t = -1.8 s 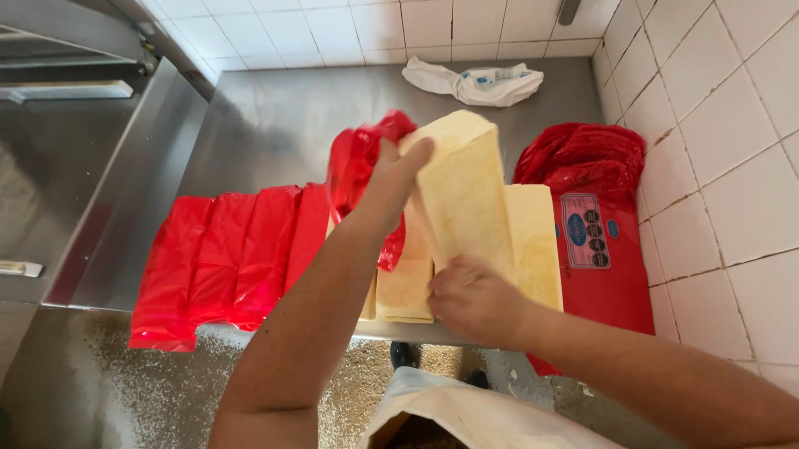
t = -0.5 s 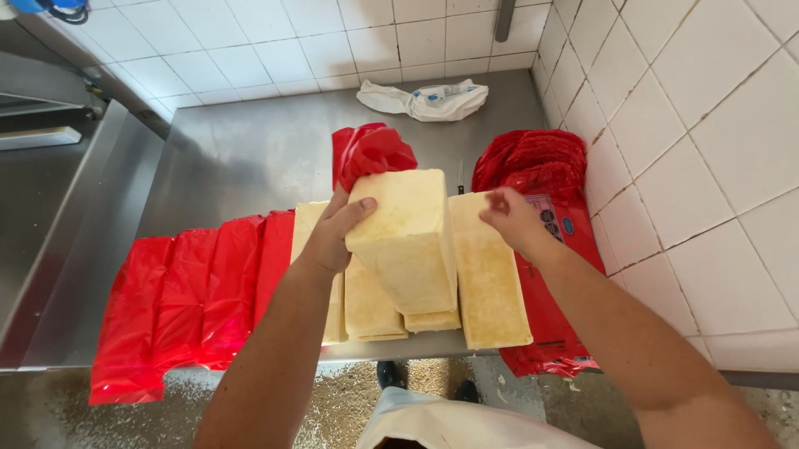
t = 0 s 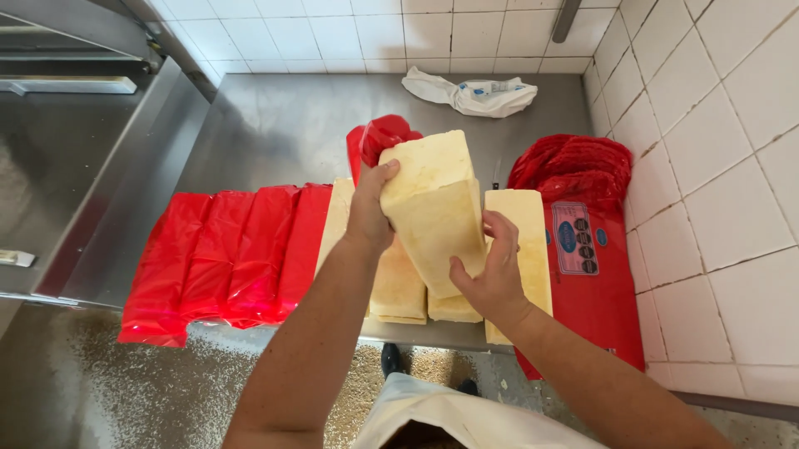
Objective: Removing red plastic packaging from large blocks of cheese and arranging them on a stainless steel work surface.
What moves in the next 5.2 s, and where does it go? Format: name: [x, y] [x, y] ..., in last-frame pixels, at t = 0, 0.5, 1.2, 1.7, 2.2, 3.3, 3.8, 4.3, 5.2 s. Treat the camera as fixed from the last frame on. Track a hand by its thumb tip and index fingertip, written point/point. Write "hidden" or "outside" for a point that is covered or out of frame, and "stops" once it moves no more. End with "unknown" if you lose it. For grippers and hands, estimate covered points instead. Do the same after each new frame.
pale yellow cheese block: [434, 210] [441, 209] [435, 210] [393, 241] [393, 249] [403, 252] [472, 260] [460, 258] [458, 234]
red plastic bag: [381, 141] [370, 150] [383, 140] [351, 169] [357, 173] [362, 178] [455, 184] [448, 192] [455, 198]
left hand: [403, 168]/[398, 142] [407, 172]/[395, 146] [398, 172]/[393, 143] [313, 223]/[334, 203] [313, 237]/[334, 207] [333, 244]/[353, 218] [455, 259]/[472, 201] [422, 265]/[406, 231] [453, 281]/[417, 210]
right hand: [457, 261]/[487, 215] [457, 254]/[492, 212] [490, 277]/[489, 235] [574, 427]/[573, 399] [489, 270]/[484, 261] [515, 328]/[519, 344] [479, 195]/[475, 154] [502, 231]/[510, 205] [492, 274]/[492, 214]

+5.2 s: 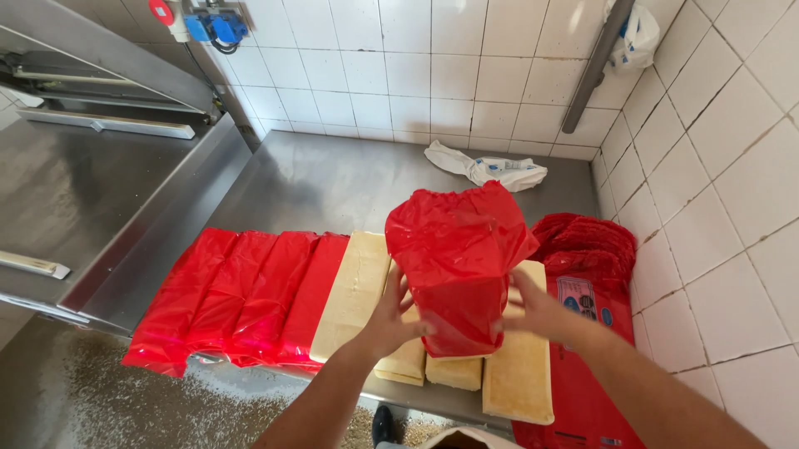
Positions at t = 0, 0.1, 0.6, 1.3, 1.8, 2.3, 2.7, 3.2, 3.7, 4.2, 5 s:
red plastic bag: [459, 259] [459, 255] [466, 283] [300, 313] [302, 288] [308, 279] stops
red plastic bag: [592, 362] [592, 362] [592, 362] [592, 362] [592, 362] [592, 362] [592, 362] [594, 346] [596, 354] [556, 343] [587, 347]
small cheese scrap: [482, 301] [482, 301] [482, 301] [482, 301] [482, 301] [479, 301] [500, 250] hidden hidden hidden hidden
left hand: [450, 337]/[423, 266] [472, 327]/[445, 253] [470, 353]/[437, 272] [286, 338]/[296, 322] [285, 296]/[280, 292] [323, 316]/[312, 283] [341, 354]/[325, 328] [382, 369]/[369, 341] [430, 362]/[424, 335] [519, 364]/[507, 315] [554, 367]/[545, 354]
right hand: [490, 337]/[494, 279] [477, 320]/[484, 249] [466, 354]/[467, 297] [304, 357]/[311, 335] [307, 348]/[310, 337] [483, 315]/[481, 297] [502, 255]/[502, 260] [573, 345]/[575, 343] [615, 359]/[611, 360] [558, 319]/[556, 322] [613, 360]/[630, 363]

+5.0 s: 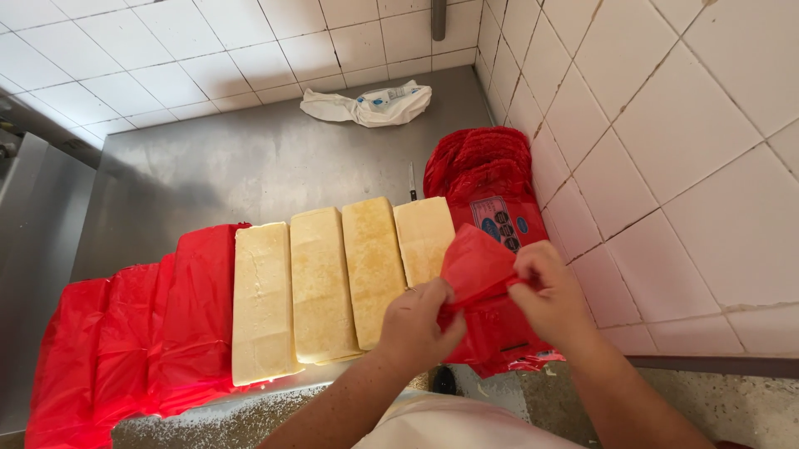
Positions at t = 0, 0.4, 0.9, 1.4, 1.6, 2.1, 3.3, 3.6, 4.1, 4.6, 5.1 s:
pale yellow cheese block: [424, 243] [424, 243] [424, 243] [437, 275] [436, 273] [450, 316] [316, 215] [320, 210] [332, 211] [339, 214] [334, 218]
red plastic bag: [484, 284] [490, 286] [486, 257] [287, 302] [292, 325] [337, 326] [200, 219] [200, 226] [218, 226] [217, 233] [219, 240]
left hand: [460, 316]/[447, 307] [486, 321]/[467, 315] [412, 266]/[431, 268] [326, 336]/[339, 324] [352, 352]/[355, 356] [425, 357]/[413, 295] [260, 172]/[261, 170] [259, 170]/[256, 169] [286, 175]/[279, 177] [284, 184]/[277, 181] [285, 189]/[279, 183]
right hand: [512, 286]/[525, 286] [519, 284]/[515, 260] [510, 281]/[504, 281] [479, 307]/[463, 319] [482, 300]/[456, 319] [497, 300]/[453, 329] [377, 247]/[374, 210] [382, 236]/[380, 191] [361, 187]/[346, 173] [394, 221]/[363, 170] [367, 200]/[356, 183]

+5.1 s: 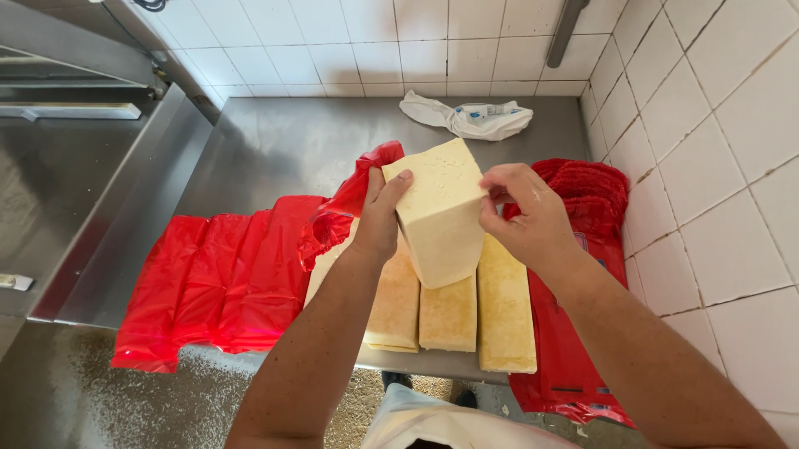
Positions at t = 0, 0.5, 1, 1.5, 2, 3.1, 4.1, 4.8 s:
pale yellow cheese block: [441, 212] [432, 214] [388, 239] [442, 234] [524, 294] [433, 255] [439, 243] [414, 253]
red plastic bag: [347, 206] [343, 207] [338, 182] [360, 186] [508, 173] [451, 170] [441, 211] [421, 235]
left hand: [411, 174]/[402, 168] [400, 173]/[393, 167] [318, 205]/[334, 193] [411, 201]/[384, 191] [558, 279]/[548, 250] [401, 271]/[381, 215] [438, 261]/[424, 201] [379, 288]/[383, 233]
right hand: [484, 201]/[482, 183] [508, 213]/[494, 201] [570, 448]/outside [549, 400]/[544, 381] [586, 245]/[578, 163] [481, 267]/[488, 217] [455, 259]/[470, 188] [429, 281]/[431, 249]

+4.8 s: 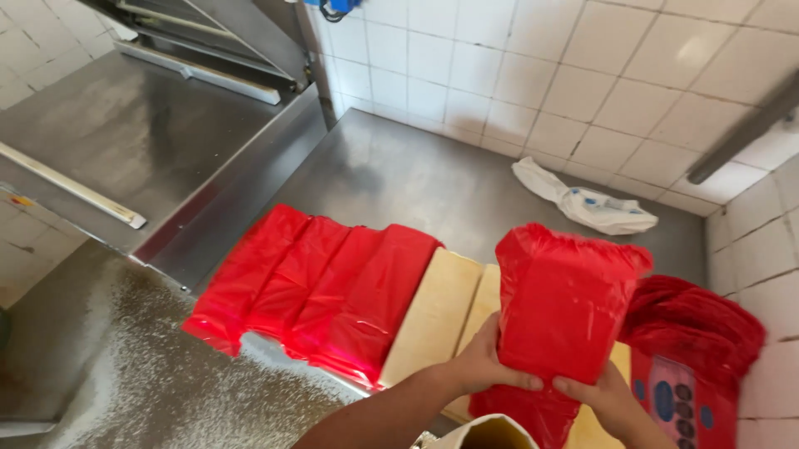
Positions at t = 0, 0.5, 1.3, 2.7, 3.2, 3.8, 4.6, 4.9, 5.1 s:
red plastic bag: [559, 324] [289, 286] [364, 300] stops
yellow cheese block: [550, 359] [550, 359] [550, 359] [550, 359] [550, 359] [547, 364] [569, 369] outside [621, 398]
red plastic bag: [680, 405] [680, 405] [680, 405] outside outside [506, 337] [471, 375] [550, 361] [551, 316]
left hand: [538, 380]/[530, 312] [282, 301]/[292, 291] [344, 286]/[329, 249] outside outside/[562, 442] [492, 414]/[493, 393] outside/[545, 415] [625, 426]/[609, 418] [631, 361]/[620, 344]
right hand: [550, 374]/[549, 337] [308, 321]/[312, 315] [581, 400]/[584, 396] outside outside [582, 431]/[564, 431] [582, 420]/[576, 428] outside outside/[703, 432]

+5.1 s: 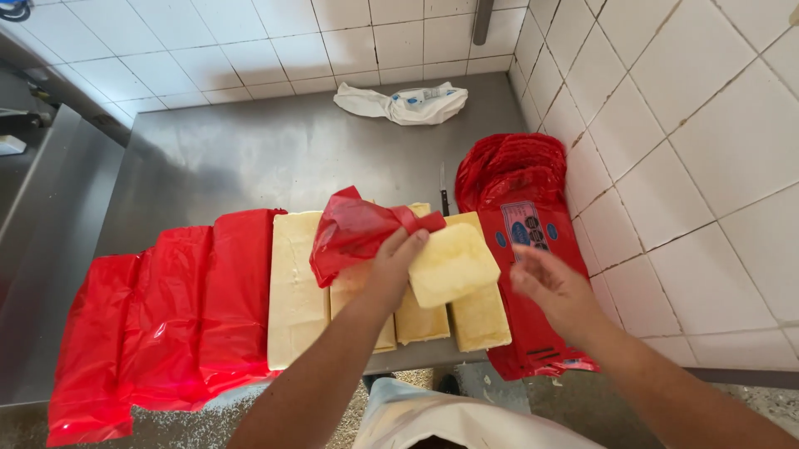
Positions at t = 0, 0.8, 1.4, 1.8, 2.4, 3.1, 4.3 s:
yellow cheese block: [452, 264] [446, 234] [410, 267] [411, 320] [457, 280] [457, 268] [476, 274]
red plastic bag: [362, 231] [344, 233] [330, 224] [356, 236] [481, 220] [472, 234] [480, 260]
left hand: [429, 234]/[428, 223] [443, 183]/[416, 193] [391, 245]/[390, 223] [392, 308]/[395, 277] [460, 236]/[442, 230] [421, 299]/[427, 262] [458, 308]/[461, 256]
right hand: [517, 277]/[510, 256] [474, 179]/[459, 156] [469, 249]/[457, 218] [405, 257]/[375, 223] [498, 291]/[513, 264] [463, 325]/[483, 322] [472, 311]/[476, 277]

